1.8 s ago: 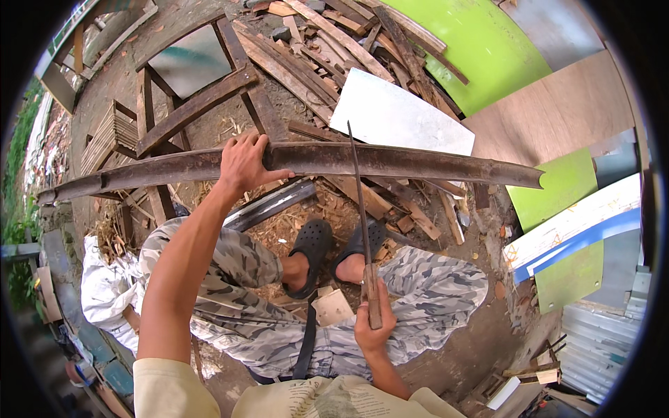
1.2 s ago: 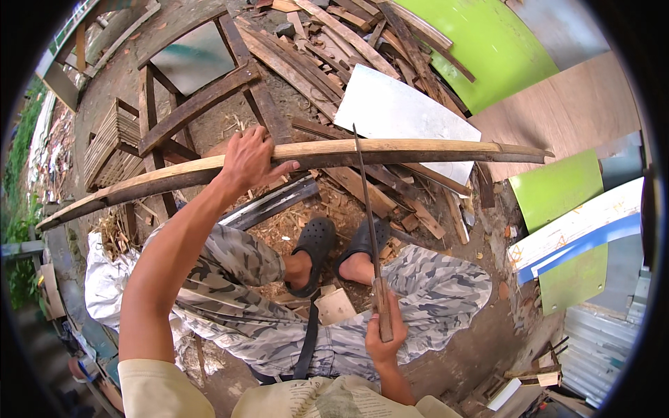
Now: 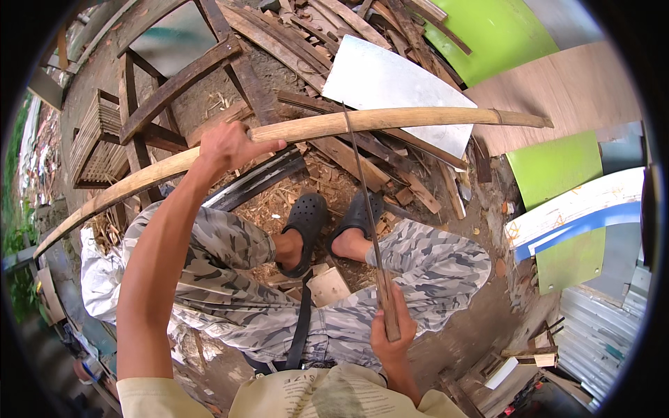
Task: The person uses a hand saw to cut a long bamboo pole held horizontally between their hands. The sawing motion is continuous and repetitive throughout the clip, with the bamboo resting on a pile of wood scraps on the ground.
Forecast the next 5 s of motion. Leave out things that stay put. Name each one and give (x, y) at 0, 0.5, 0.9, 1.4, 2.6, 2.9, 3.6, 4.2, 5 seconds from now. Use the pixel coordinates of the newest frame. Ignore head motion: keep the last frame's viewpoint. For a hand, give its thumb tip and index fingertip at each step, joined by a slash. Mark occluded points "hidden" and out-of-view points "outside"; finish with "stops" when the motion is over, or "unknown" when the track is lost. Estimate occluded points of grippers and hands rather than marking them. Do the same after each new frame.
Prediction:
hand saw with wooden handle: (371, 223) (365, 194) (355, 137) (355, 128) (371, 223) (356, 125) (369, 222) (371, 221) (351, 155)
right hand: (381, 313)/(394, 282) (377, 279)/(390, 245) (367, 218)/(380, 182) (368, 217)/(381, 182) (377, 307)/(389, 280) (370, 218)/(381, 184) (375, 304)/(389, 275) (380, 300)/(393, 271) (363, 239)/(376, 207)

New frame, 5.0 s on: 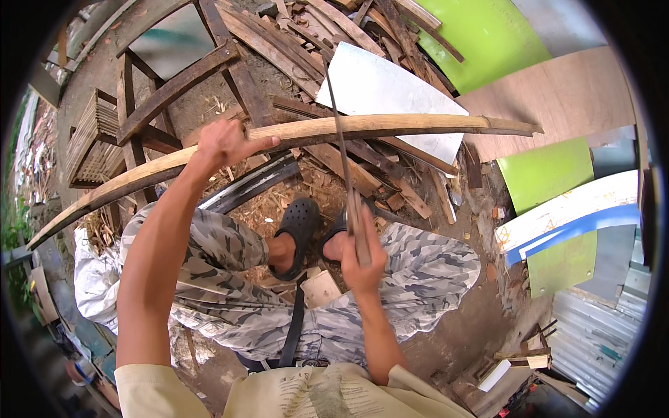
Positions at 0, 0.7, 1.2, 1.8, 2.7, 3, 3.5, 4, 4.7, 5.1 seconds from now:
long split bamboo pole: (284, 134) (284, 134) (287, 146) (283, 143) (288, 150) (286, 144) (283, 139) (284, 138) (282, 138) (278, 135)
hand saw with wooden handle: (344, 162) (374, 210) (359, 191) (359, 226) (352, 176) (357, 204) (361, 194) (356, 198) (356, 192) (359, 225)
left hand: (276, 143)/(229, 148) (275, 137)/(235, 132) (276, 168)/(239, 150) (274, 161)/(234, 155) (275, 166)/(234, 157) (277, 163)/(234, 155) (275, 155)/(231, 152) (277, 155)/(233, 151) (270, 151)/(233, 146) (269, 147)/(239, 136)
right hand: (354, 243)/(368, 212) (380, 302)/(394, 279) (369, 273)/(384, 245) (367, 312)/(383, 284) (357, 253)/(372, 218) (363, 289)/(377, 259) (380, 277)/(390, 241) (369, 278)/(383, 248) (364, 274)/(378, 240) (366, 304)/(381, 272)

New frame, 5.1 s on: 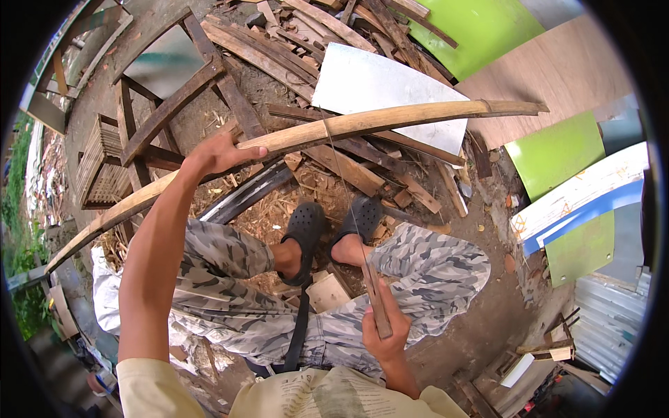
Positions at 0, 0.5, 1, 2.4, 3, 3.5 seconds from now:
hand saw with wooden handle: (356, 227) (360, 230) (356, 229) (380, 230) (398, 252) (359, 190)
right hand: (369, 307)/(381, 274) (373, 312)/(386, 279) (368, 308)/(381, 280) (397, 292)/(407, 261) (433, 341)/(444, 312) (377, 269)/(391, 237)

